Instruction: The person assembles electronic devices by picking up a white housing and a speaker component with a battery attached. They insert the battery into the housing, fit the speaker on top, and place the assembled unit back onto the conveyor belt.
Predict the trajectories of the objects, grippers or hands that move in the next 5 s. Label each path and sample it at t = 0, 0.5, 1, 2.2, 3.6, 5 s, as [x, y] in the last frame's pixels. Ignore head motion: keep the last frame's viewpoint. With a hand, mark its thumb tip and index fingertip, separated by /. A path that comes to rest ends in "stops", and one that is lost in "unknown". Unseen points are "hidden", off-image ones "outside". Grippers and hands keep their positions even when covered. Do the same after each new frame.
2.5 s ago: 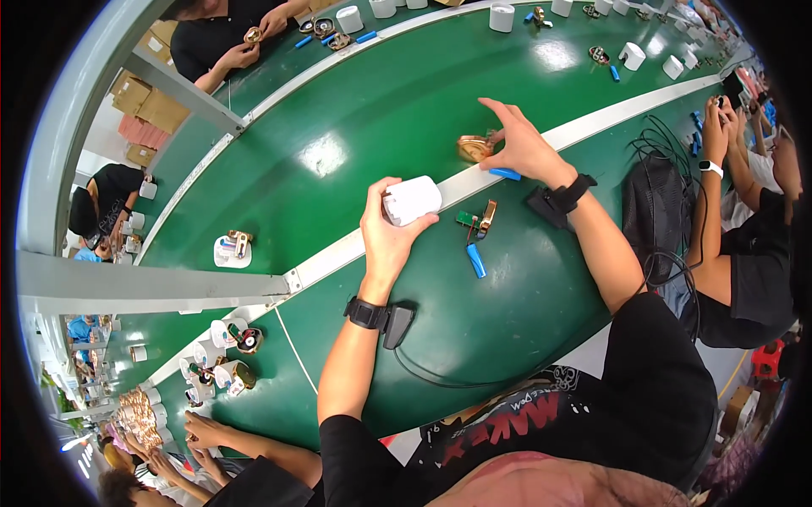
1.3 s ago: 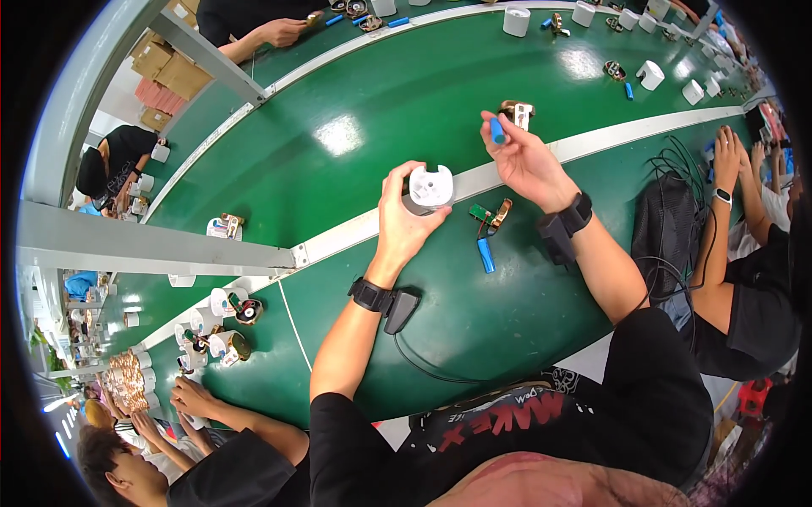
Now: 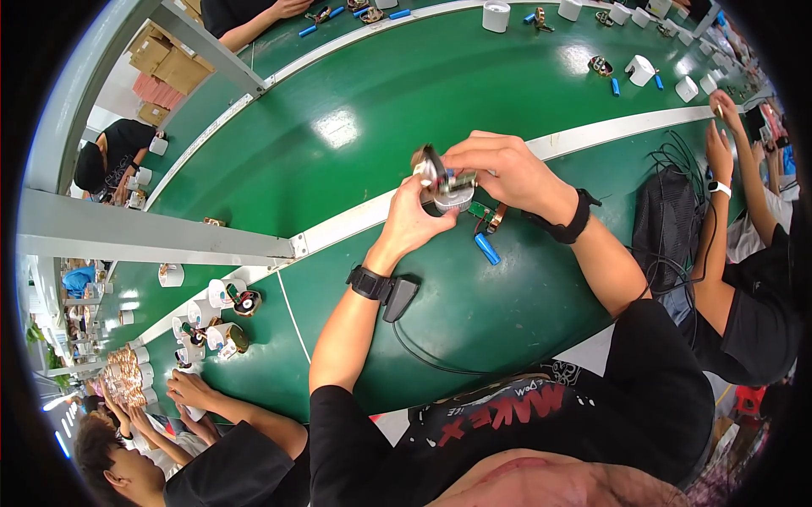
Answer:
gold speaker with blue battery: [441, 175] [457, 196] [451, 201] [468, 190] [463, 200] [473, 208]
left hand: [454, 214]/[445, 167] [456, 222]/[449, 169] [462, 222]/[454, 167] [455, 209]/[446, 153] [452, 215]/[454, 164] [451, 218]/[463, 159]
right hand: [463, 173]/[448, 159] [461, 174]/[442, 163] [468, 180]/[448, 169] [485, 155]/[471, 140] [471, 168]/[455, 165] [485, 181]/[470, 174]

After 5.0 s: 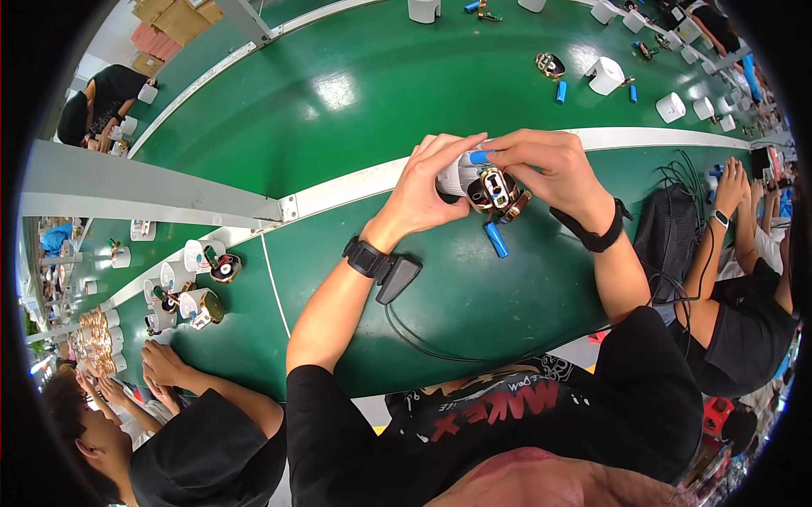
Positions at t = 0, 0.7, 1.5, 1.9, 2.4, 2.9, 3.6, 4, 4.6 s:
white plastic housing: [457, 176] [459, 161] [516, 189] [515, 186] [502, 185] [489, 187] [473, 191] [354, 114] hidden
gold speaker with blue battery: [491, 190] [523, 149] [575, 140] [575, 134] [537, 147] [504, 153] [493, 160] [395, 100] hidden
gold speaker with blue battery: [549, 65] [549, 65] [549, 65] [549, 65] [549, 65] [549, 65] [549, 65] [549, 65] [503, 105]
left hand: [461, 197]/[485, 137] [459, 193]/[466, 134] [447, 198]/[474, 153] [439, 187]/[475, 152] [412, 171]/[461, 138] [410, 165]/[450, 134] [398, 148]/[456, 145] [359, 138]/[333, 108] [346, 105]/[304, 81]
right hand: [507, 164]/[495, 154] [510, 140]/[497, 128] [534, 134]/[512, 142] [514, 133]/[504, 150] [489, 156]/[486, 147] [494, 179]/[491, 169] [466, 218]/[481, 168] [487, 138]/[486, 117] [484, 92]/[470, 105]

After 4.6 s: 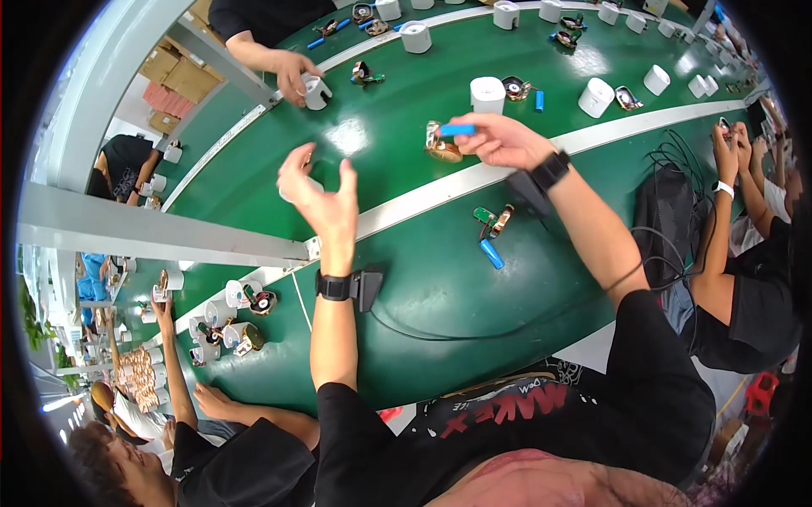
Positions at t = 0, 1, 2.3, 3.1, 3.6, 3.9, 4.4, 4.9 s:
white plastic housing: [487, 95] [449, 175] [438, 188] [445, 193] [443, 194] [446, 196] [443, 196] [439, 194]
gold speaker with blue battery: [444, 142] [501, 118] [473, 135] [470, 140] [471, 146] [471, 146] [468, 144] [465, 154]
left hand: [339, 161]/[300, 147] [453, 199]/[441, 149] [416, 194]/[438, 160] [426, 182]/[444, 165] [424, 180]/[443, 168] [431, 183]/[448, 171] [422, 179]/[446, 169] [414, 178]/[442, 167]
right hand: [452, 126]/[444, 140] [484, 132]/[486, 129] [459, 170]/[455, 158] [460, 170]/[462, 166] [465, 166]/[471, 164] [467, 174]/[473, 172] [463, 176]/[462, 167] [457, 186]/[451, 171]

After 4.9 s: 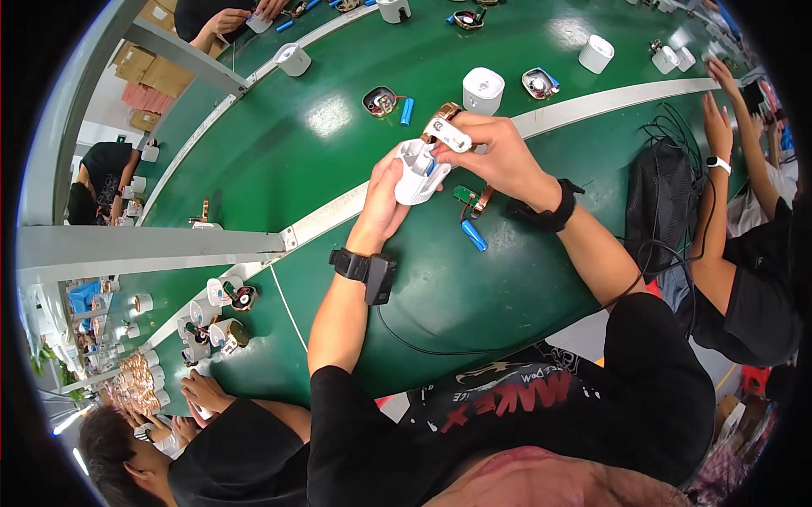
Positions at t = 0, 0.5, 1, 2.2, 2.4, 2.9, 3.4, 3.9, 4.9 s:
white plastic housing: [420, 172] [364, 157] [265, 176] [229, 217] stops
gold speaker with blue battery: [445, 128] [396, 125] [269, 160] [225, 197] stops
white plastic housing: [482, 91] [482, 91] [482, 91] [420, 122] [424, 129] [423, 132] [417, 135] [313, 140] [282, 168]
gold speaker with blue battery: [379, 101] [379, 101] [362, 111] [540, 97] [524, 107] [515, 110] [455, 99] [313, 112] [283, 150]
gold speaker with blue battery: [539, 84] [539, 84] [539, 84] [539, 84] [539, 84] [539, 84] [484, 102] [443, 118] [526, 49]
left hand: [394, 155]/[426, 142] [375, 163]/[377, 123] [293, 170]/[254, 163] [435, 152]/[400, 100] [432, 153]/[409, 110] [429, 143]/[408, 115] [429, 144]/[402, 115] [336, 141]/[293, 137] [482, 79]/[471, 42]
right hand: [441, 162]/[434, 146] [431, 161]/[409, 144] [377, 122]/[394, 105] [481, 97]/[477, 81] [469, 112]/[472, 94] [460, 123]/[470, 114] [439, 145]/[437, 136] [466, 118]/[453, 99] [534, 62]/[519, 58]

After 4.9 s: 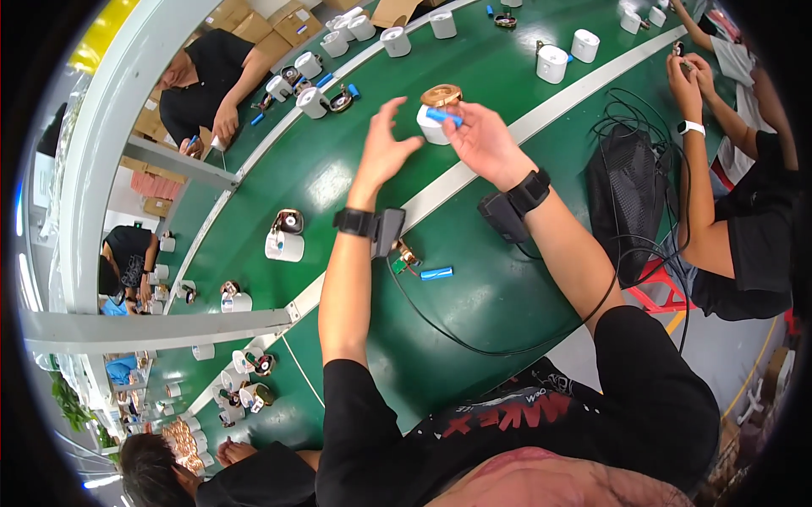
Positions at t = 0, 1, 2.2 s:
white plastic housing: [435, 125] [355, 217] [350, 218]
gold speaker with blue battery: [441, 99] [380, 152] [354, 205]
left hand: [421, 136]/[403, 104] [394, 222]/[352, 191] [390, 220]/[351, 195]
right hand: [460, 104]/[445, 105] [392, 181]/[387, 169] [397, 235]/[372, 190]

